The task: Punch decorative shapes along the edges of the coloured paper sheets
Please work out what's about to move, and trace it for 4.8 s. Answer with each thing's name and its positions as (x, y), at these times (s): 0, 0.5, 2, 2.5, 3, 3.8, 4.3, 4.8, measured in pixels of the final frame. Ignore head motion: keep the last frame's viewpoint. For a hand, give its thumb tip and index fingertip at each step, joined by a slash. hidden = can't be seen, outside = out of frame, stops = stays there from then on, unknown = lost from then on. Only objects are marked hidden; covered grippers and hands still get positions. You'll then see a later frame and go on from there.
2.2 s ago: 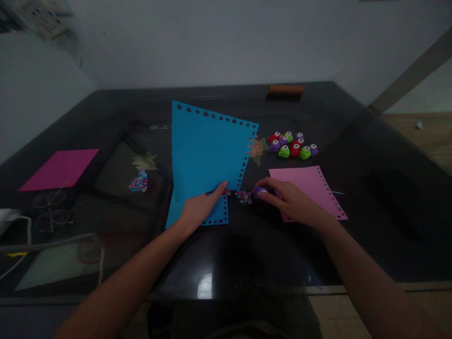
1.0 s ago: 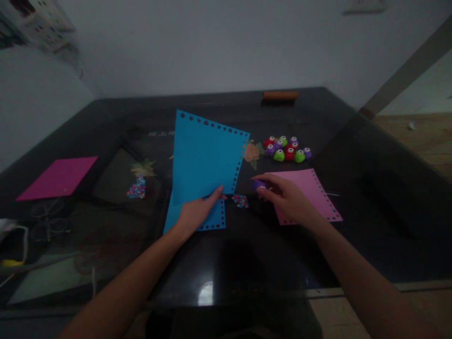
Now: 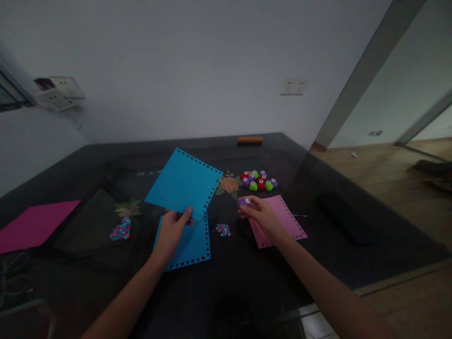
blue paper sheet with punched edges: (185, 184) (192, 185) (226, 201) (233, 206) (245, 199) (276, 215) stops
purple craft punch: (244, 202) (273, 180) hidden hidden hidden (261, 191) stops
left hand: (194, 207)/(191, 216) (195, 208)/(191, 215) (213, 222)/(202, 232) (215, 225)/(209, 216) (212, 218)/(212, 210) (250, 243)/(256, 234) (255, 249)/(257, 229) (256, 250)/(257, 230)
right hand: (240, 206)/(240, 200) (267, 182)/(269, 178) (255, 189)/(250, 193) (250, 197)/(253, 195) (264, 190)/(266, 187) (288, 205)/(289, 200) stops

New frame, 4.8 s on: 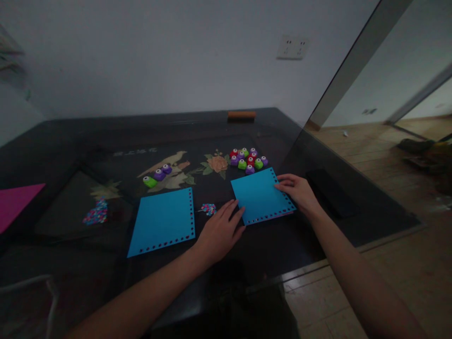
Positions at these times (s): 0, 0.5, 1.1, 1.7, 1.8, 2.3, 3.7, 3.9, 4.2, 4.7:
left hand: (243, 227)/(244, 209) (242, 227)/(245, 209) (245, 230)/(250, 217) (244, 231)/(251, 218) (244, 232)/(252, 218) (245, 232)/(252, 219) (175, 195)/(183, 186) (139, 188)/(146, 186) (143, 193)/(150, 191) (153, 204)/(156, 193)
right hand: (274, 186)/(276, 179) (279, 181)/(280, 176) (264, 177)/(261, 174) (262, 177)/(261, 174) (262, 177)/(261, 175) (262, 178)/(262, 175) (270, 174)/(269, 174) (273, 171)/(272, 174) (274, 166)/(271, 167) (200, 190)/(199, 185)

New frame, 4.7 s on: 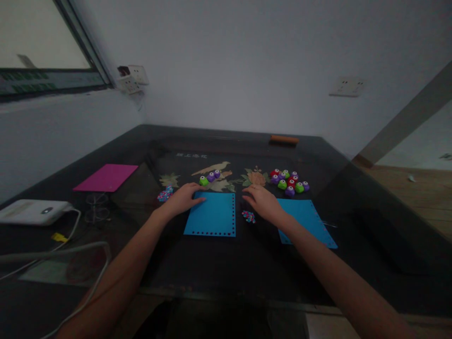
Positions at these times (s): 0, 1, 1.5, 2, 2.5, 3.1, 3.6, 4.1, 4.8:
blue paper sheet with punched edges: (212, 214) (213, 211) (215, 201) (233, 190) (263, 193) (268, 194) (269, 190) stops
left hand: (205, 198)/(207, 190) (205, 204)/(206, 190) (200, 183)/(200, 179) (217, 194)/(218, 201) (243, 201)/(242, 208) (242, 204)/(239, 208) (238, 198)/(238, 200) (206, 171)/(206, 170) (214, 179)/(210, 175)
right hand: (245, 197)/(243, 193) (230, 201)/(231, 198) (233, 189)/(241, 197) (252, 181)/(258, 187) (270, 205)/(268, 203) (269, 208)/(269, 205) (269, 208)/(271, 213) (271, 207)/(272, 210) (272, 206)/(274, 213)

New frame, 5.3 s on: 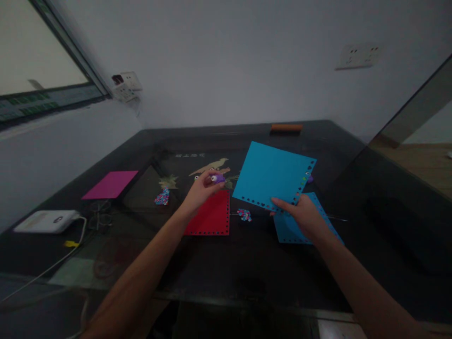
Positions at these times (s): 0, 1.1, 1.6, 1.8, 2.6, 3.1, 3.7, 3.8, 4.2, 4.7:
blue paper sheet with punched edges: (274, 177) (278, 174) (278, 175) (278, 175) (277, 176) (270, 180) (270, 182) (269, 182) (267, 183) (264, 180)
purple craft punch: (218, 179) (237, 203) (236, 201) (235, 201) (235, 201) (232, 199) (233, 199) stops
left hand: (225, 185)/(221, 177) (241, 210)/(240, 200) (242, 208)/(239, 200) (241, 207)/(239, 200) (240, 206)/(238, 199) (237, 201)/(236, 200) (235, 200)/(236, 197) (235, 200)/(236, 198) (237, 201)/(232, 188) (239, 205)/(238, 196)
right hand: (271, 199)/(271, 198) (270, 197)/(270, 198) (269, 199)/(271, 207) (268, 200)/(270, 208) (269, 199)/(269, 204) (265, 203)/(264, 198) (265, 202)/(265, 192) (265, 203)/(265, 194) (266, 203)/(264, 195) (268, 203)/(268, 203)

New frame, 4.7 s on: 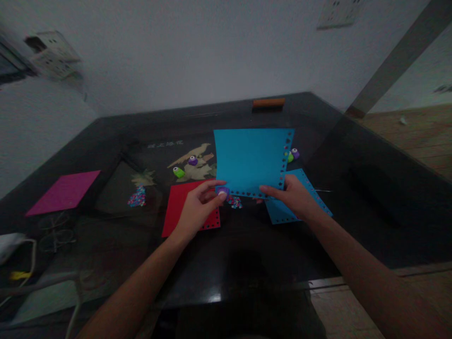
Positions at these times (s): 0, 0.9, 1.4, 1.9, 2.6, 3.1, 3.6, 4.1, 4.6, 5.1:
blue paper sheet with punched edges: (252, 162) (262, 160) (263, 161) (262, 161) stops
purple craft punch: (222, 192) (233, 198) stops
left hand: (228, 194)/(226, 184) (236, 198)/(232, 186) (236, 197)/(236, 189) stops
right hand: (260, 188)/(259, 187) (247, 195)/(243, 197) (250, 194)/(245, 191) unknown

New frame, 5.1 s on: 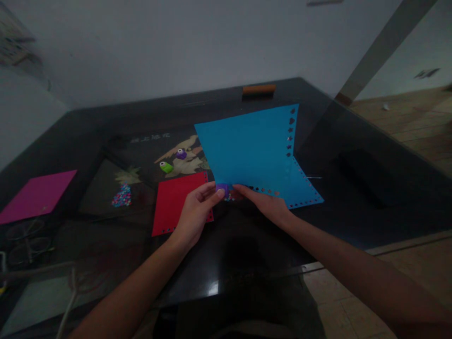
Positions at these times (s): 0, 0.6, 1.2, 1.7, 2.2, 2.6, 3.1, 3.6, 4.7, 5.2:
blue paper sheet with punched edges: (249, 151) (251, 150) (253, 150) (256, 150) (262, 148) (262, 146) (264, 144) (266, 143) (268, 139) (272, 136)
left hand: (226, 191)/(228, 183) (226, 190)/(227, 181) (226, 189)/(228, 180) (226, 190)/(226, 181) (222, 189)/(225, 182) (217, 185)/(225, 183) (225, 194)/(225, 185) (225, 197)/(225, 189) (222, 194)/(221, 192) (224, 194)/(223, 188)
right hand: (235, 189)/(232, 184) (236, 192)/(231, 188) (237, 192)/(232, 187) (239, 183)/(234, 190) (242, 178)/(239, 189) (243, 178)/(239, 191) (244, 178)/(239, 190) (244, 176)/(241, 189) (247, 172)/(244, 184) (257, 163)/(252, 177)

